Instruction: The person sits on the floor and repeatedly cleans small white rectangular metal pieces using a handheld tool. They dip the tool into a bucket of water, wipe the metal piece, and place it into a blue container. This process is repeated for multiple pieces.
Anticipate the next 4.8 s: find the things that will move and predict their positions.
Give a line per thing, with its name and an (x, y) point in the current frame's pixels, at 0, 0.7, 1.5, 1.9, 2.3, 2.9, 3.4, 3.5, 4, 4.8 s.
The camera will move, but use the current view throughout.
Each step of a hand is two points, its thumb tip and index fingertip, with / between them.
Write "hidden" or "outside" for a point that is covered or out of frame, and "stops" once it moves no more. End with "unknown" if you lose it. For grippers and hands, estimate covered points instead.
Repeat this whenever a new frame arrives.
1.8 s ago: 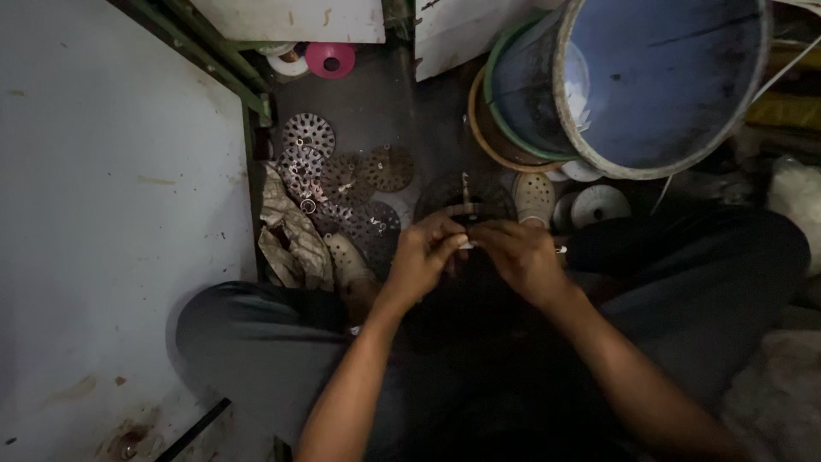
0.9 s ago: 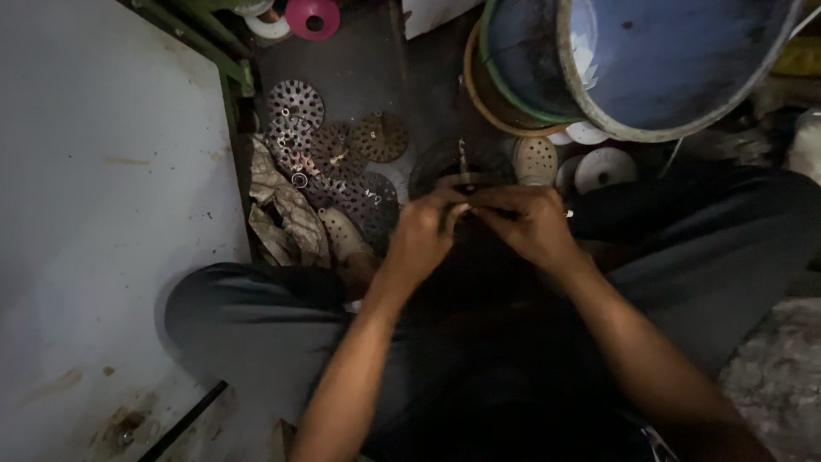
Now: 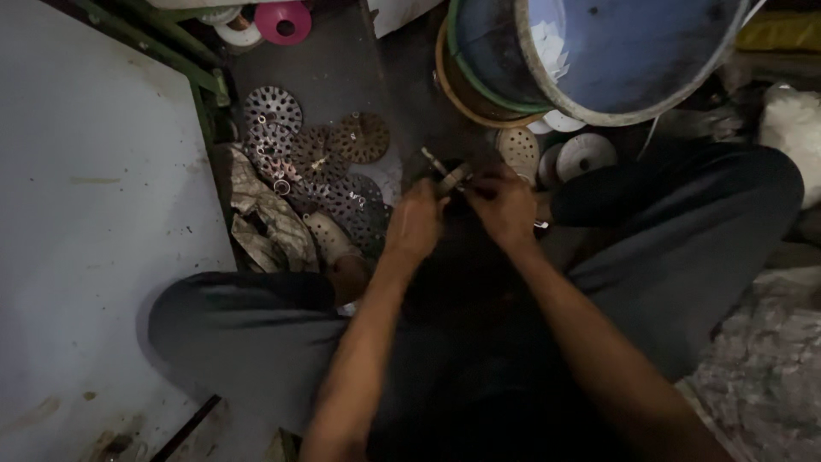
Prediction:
slim hooked hand tool: (523, 216) (519, 214) (495, 181) (484, 183) (478, 184) (478, 186) (527, 162) (615, 97) (593, 57) (573, 20)
left hand: (441, 200)/(427, 195) (440, 199)/(439, 168) (428, 205)/(436, 165) (427, 203)/(440, 177) (452, 202)/(441, 175) (444, 204)/(445, 181) (449, 209)/(445, 187) (447, 198)/(444, 179) (466, 188)/(446, 165) (436, 206)/(433, 190)
right hand: (467, 190)/(475, 181) (470, 186)/(473, 178) (472, 188)/(488, 155) (461, 190)/(459, 164) (463, 197)/(459, 173) (469, 195)/(461, 176) (479, 195)/(472, 162) (543, 111)/(541, 95) (539, 111)/(525, 96) (566, 35)/(557, 8)

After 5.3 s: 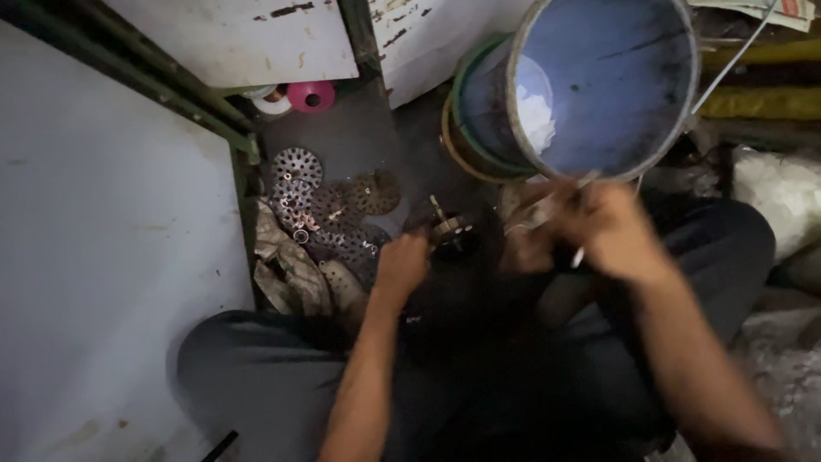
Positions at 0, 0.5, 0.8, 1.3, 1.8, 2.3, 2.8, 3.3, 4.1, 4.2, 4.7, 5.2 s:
slim hooked hand tool: (584, 225) (477, 244) (470, 251) (484, 249) (499, 247) (515, 244) (522, 238) (523, 250) (504, 275) (503, 277) (503, 266) (476, 230)
small white rectangular piece: hidden (455, 255) (450, 264) (440, 236) (454, 244) (453, 244) (456, 243) hidden hidden hidden hidden hidden
left hand: (427, 248)/(424, 236) (451, 264)/(452, 235) (451, 265)/(449, 234) (437, 238)/(438, 230) (448, 249)/(448, 233) (450, 244)/(448, 241) (456, 240)/(452, 234) (447, 248)/(456, 231) (429, 254)/(430, 237) (431, 253)/(430, 239) (436, 250)/(438, 236) (427, 246)/(433, 232)
right hand: (545, 204)/(532, 197) (458, 260)/(450, 240) (459, 264)/(446, 234) (456, 251)/(453, 238) (454, 254)/(452, 245) (458, 249)/(454, 229) (466, 244)/(459, 232) (464, 248)/(465, 237) (457, 247)/(464, 241) (462, 244)/(467, 239) (458, 240)/(465, 230) (454, 233)/(455, 210)

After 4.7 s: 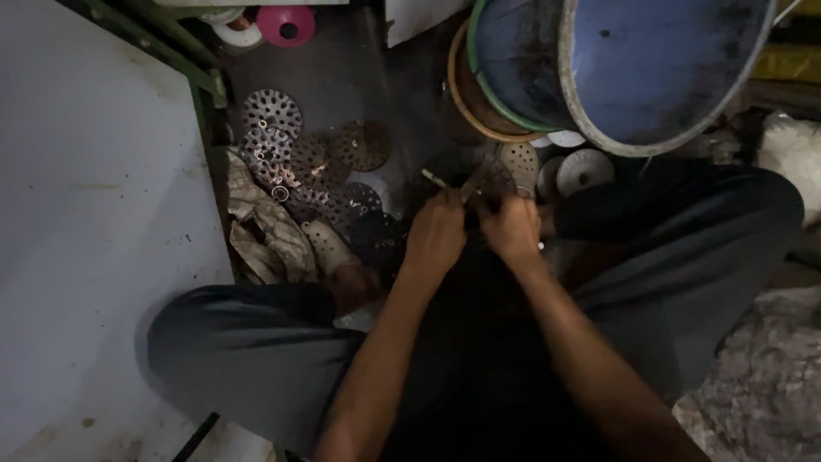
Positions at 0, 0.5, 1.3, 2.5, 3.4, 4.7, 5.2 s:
slim hooked hand tool: (526, 234) (500, 195) (519, 182) (514, 216) (504, 198) (614, 237) (532, 220)
round metal stator with shaft: (463, 194) (461, 193) (456, 189) (487, 208) (478, 203) (482, 213) (482, 213)
left hand: (452, 216)/(454, 201) (443, 213)/(450, 197) (454, 199)/(448, 181) (491, 218)/(487, 204) (476, 214)/(470, 199) (476, 223)/(468, 177) (486, 275)/(475, 197)
right hand: (476, 205)/(483, 194) (474, 198)/(476, 173) (491, 183)/(496, 171) (505, 184)/(509, 195) (490, 215)/(491, 189) (636, 203)/(558, 169) (533, 193)/(504, 188)

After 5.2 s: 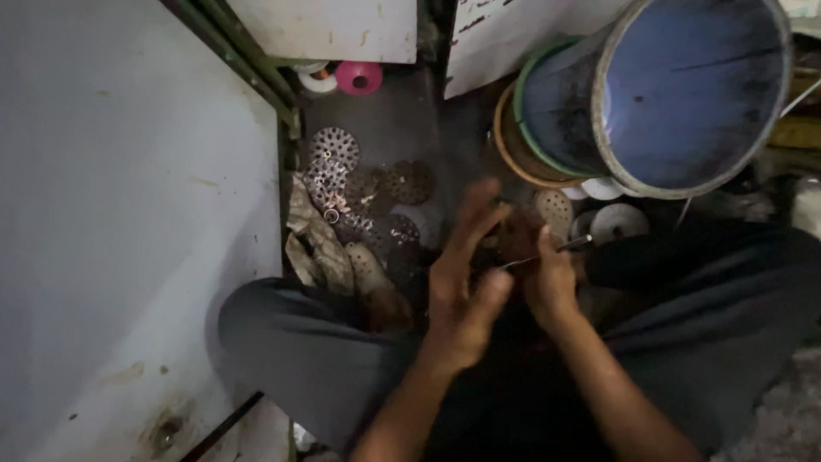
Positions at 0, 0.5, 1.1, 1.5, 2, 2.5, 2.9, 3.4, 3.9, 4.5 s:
slim hooked hand tool: (545, 253) (564, 256) (593, 260) hidden hidden hidden hidden (679, 73) (699, 127) (526, 267)
small white rectangular piece: hidden hidden hidden hidden hidden hidden hidden (636, 91) (668, 89) (497, 256)
left hand: (498, 275)/(494, 214) (553, 343)/(546, 301) (568, 325)/(580, 256) (471, 263)/(465, 233) (423, 231)/(409, 208) (357, 166)/(401, 168) (330, 169)/(396, 153) (357, 168)/(403, 163) (370, 172)/(406, 170) (486, 248)/(488, 231)
right hand: (548, 228)/(521, 223) (527, 285)/(528, 249) (584, 255)/(541, 242) outside/(774, 141) (587, 136)/(589, 120) (567, 173)/(556, 155) (599, 129)/(604, 124) (647, 71)/(650, 96) (664, 92)/(657, 96) (517, 268)/(502, 252)

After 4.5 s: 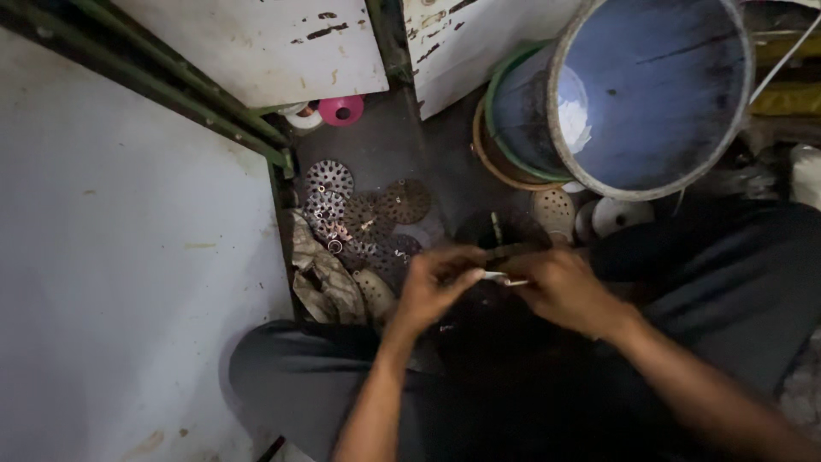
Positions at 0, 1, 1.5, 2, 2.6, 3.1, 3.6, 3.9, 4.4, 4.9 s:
slim hooked hand tool: (523, 282) (503, 262) hidden hidden (542, 266) (556, 257) (597, 269) (576, 275) (561, 272) (550, 271)
round metal stator with shaft: (502, 252) (502, 252) (502, 252) (502, 252) (502, 252) (502, 252) (491, 251) (492, 242) (480, 236) (481, 235)
small white rectangular piece: (493, 275) (467, 256) (475, 259) (478, 273) (472, 275) (478, 265) (525, 227) hidden hidden hidden
left hand: (480, 268)/(481, 250) (462, 261)/(464, 245) (471, 261)/(472, 254) (468, 273)/(472, 264) (467, 263)/(468, 266) (477, 261)/(476, 256) (469, 260)/(463, 238) (468, 259)/(464, 242) (472, 259)/(465, 246) (474, 259)/(466, 233)
right hand: (515, 284)/(497, 269) (501, 258)/(494, 246) (486, 270)/(480, 253) (488, 273)/(481, 258) (482, 287)/(475, 265) (489, 267)/(481, 251) (525, 231)/(531, 224) (515, 254)/(516, 246) (501, 249)/(506, 241) (496, 245)/(495, 239)

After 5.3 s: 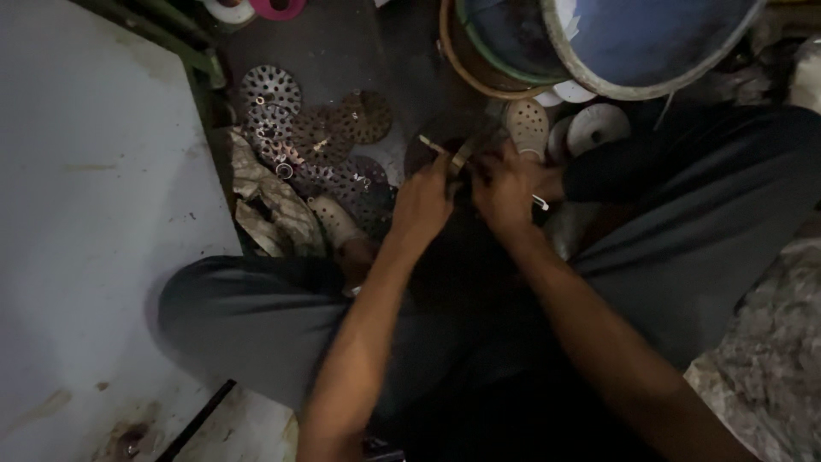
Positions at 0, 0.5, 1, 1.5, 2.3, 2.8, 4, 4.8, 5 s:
slim hooked hand tool: (530, 196) (535, 170) (536, 172) (529, 172) (526, 165) (538, 173) hidden hidden (674, 19)
round metal stator with shaft: (462, 157) (458, 165) (462, 167) (462, 166) (463, 164) (465, 169) (466, 166) (477, 167) (477, 167)
left hand: (452, 185)/(445, 154) (432, 190)/(445, 159) (440, 185)/(451, 161) (442, 184)/(454, 159) (440, 190)/(458, 161) (440, 190)/(460, 155) (439, 187)/(460, 154) (433, 185)/(420, 176) (422, 181)/(413, 180)
right hand: (474, 169)/(476, 155) (483, 180)/(470, 143) (472, 176)/(471, 148) (474, 175)/(468, 155) (476, 175)/(466, 160) (483, 180)/(479, 154) (475, 182)/(477, 149) outside (573, 37)/(567, 19)

